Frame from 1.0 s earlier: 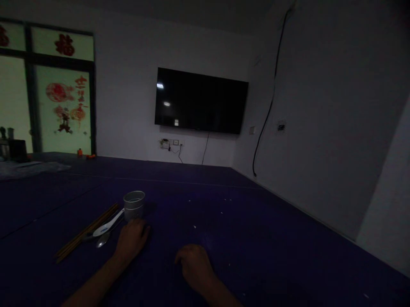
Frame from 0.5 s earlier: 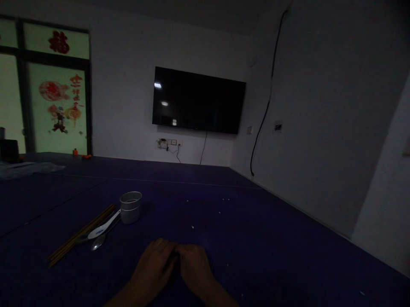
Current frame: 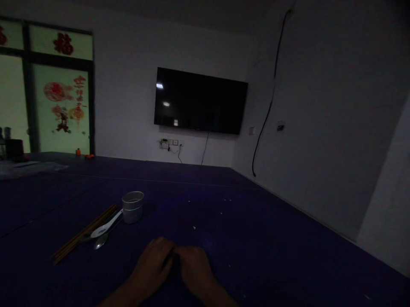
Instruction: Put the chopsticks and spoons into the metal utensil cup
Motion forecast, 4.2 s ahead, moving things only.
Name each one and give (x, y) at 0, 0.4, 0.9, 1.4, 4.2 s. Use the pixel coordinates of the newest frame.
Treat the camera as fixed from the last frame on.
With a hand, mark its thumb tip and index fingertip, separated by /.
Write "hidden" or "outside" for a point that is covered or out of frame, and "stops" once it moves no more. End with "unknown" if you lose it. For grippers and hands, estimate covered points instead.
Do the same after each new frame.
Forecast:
left hand: (168, 258)/(177, 255) (169, 258)/(176, 257) (169, 259)/(177, 256) (168, 259)/(177, 255) (96, 225)/(91, 232)

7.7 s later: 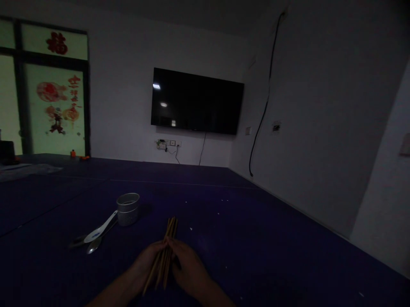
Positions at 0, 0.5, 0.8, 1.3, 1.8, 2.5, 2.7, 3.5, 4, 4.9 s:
left hand: (171, 244)/(173, 247) (171, 238)/(176, 240) (166, 236)/(171, 239) (159, 241)/(162, 243) (162, 245)/(164, 247) (164, 243)/(168, 241) (162, 244)/(167, 241) (165, 245)/(168, 242) (167, 248)/(168, 242) (166, 248)/(166, 244)
right hand: (176, 268)/(162, 240) (173, 263)/(157, 243) (171, 267)/(155, 247) (172, 269)/(152, 253) (175, 268)/(155, 252) (165, 271)/(158, 246) (167, 269)/(159, 248) (168, 265)/(160, 251) (172, 259)/(162, 254) (172, 260)/(162, 259)

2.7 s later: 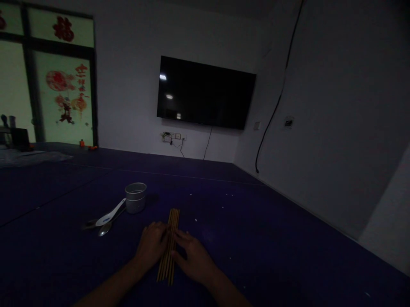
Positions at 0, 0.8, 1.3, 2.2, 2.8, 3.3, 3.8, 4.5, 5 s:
left hand: (167, 233)/(171, 230) (170, 234)/(173, 230) (172, 236)/(173, 231) (171, 237)/(171, 233) (169, 238)/(164, 234) (166, 237)/(163, 238) (161, 234)/(161, 234) (157, 237)/(156, 233) (168, 237)/(167, 235)
right hand: (172, 256)/(165, 236) (173, 251)/(165, 239) (177, 247)/(167, 242) (177, 248)/(167, 246) (177, 247)/(167, 246) (178, 246)/(168, 245) (174, 251)/(165, 242) (170, 257)/(165, 239) (173, 251)/(163, 239)

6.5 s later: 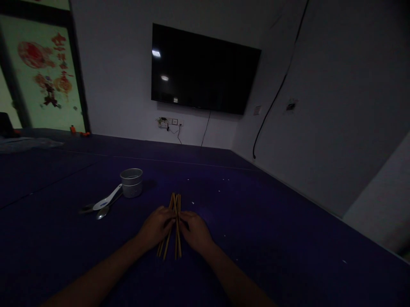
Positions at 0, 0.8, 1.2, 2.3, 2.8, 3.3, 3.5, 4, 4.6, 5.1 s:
left hand: (174, 221)/(182, 220) (179, 227)/(185, 220) (175, 221)/(174, 207) (172, 220)/(179, 213) stops
right hand: (180, 223)/(172, 220) (183, 222)/(176, 221) (180, 222)/(172, 223) (173, 230)/(169, 217) stops

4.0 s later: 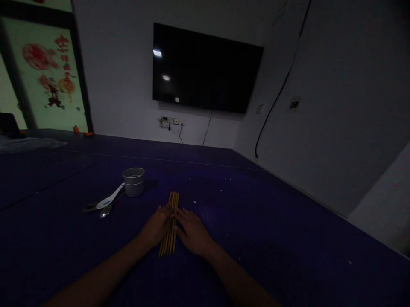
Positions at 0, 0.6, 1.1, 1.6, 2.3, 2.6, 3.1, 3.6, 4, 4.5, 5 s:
left hand: (172, 215)/(179, 211) (173, 216)/(180, 211) (172, 215)/(179, 211) (173, 216)/(179, 209) (173, 218)/(179, 211) (172, 218)/(179, 211) (172, 219)/(179, 210) (173, 218)/(180, 212) (172, 212)/(177, 209) (115, 191)/(113, 193) (116, 198)/(113, 201)

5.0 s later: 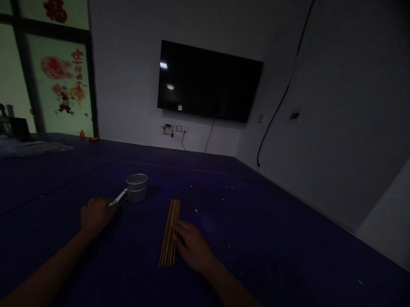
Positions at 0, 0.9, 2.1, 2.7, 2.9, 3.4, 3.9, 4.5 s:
white ceramic soup spoon: (117, 200) (118, 200) (195, 218) (187, 224) (188, 226) (187, 227) (186, 226) (182, 226)
left hand: (117, 203)/(114, 207) (115, 202)/(115, 207) (185, 222)/(189, 219) (173, 222)/(177, 220) (175, 227)/(181, 220) (176, 230)/(182, 223) stops
right hand: (174, 238)/(168, 225) (174, 238)/(168, 226) (189, 219)/(191, 203) (188, 224)/(180, 216) (190, 228)/(182, 217) (192, 232)/(180, 222) (191, 232)/(178, 220) (188, 229)/(179, 220)

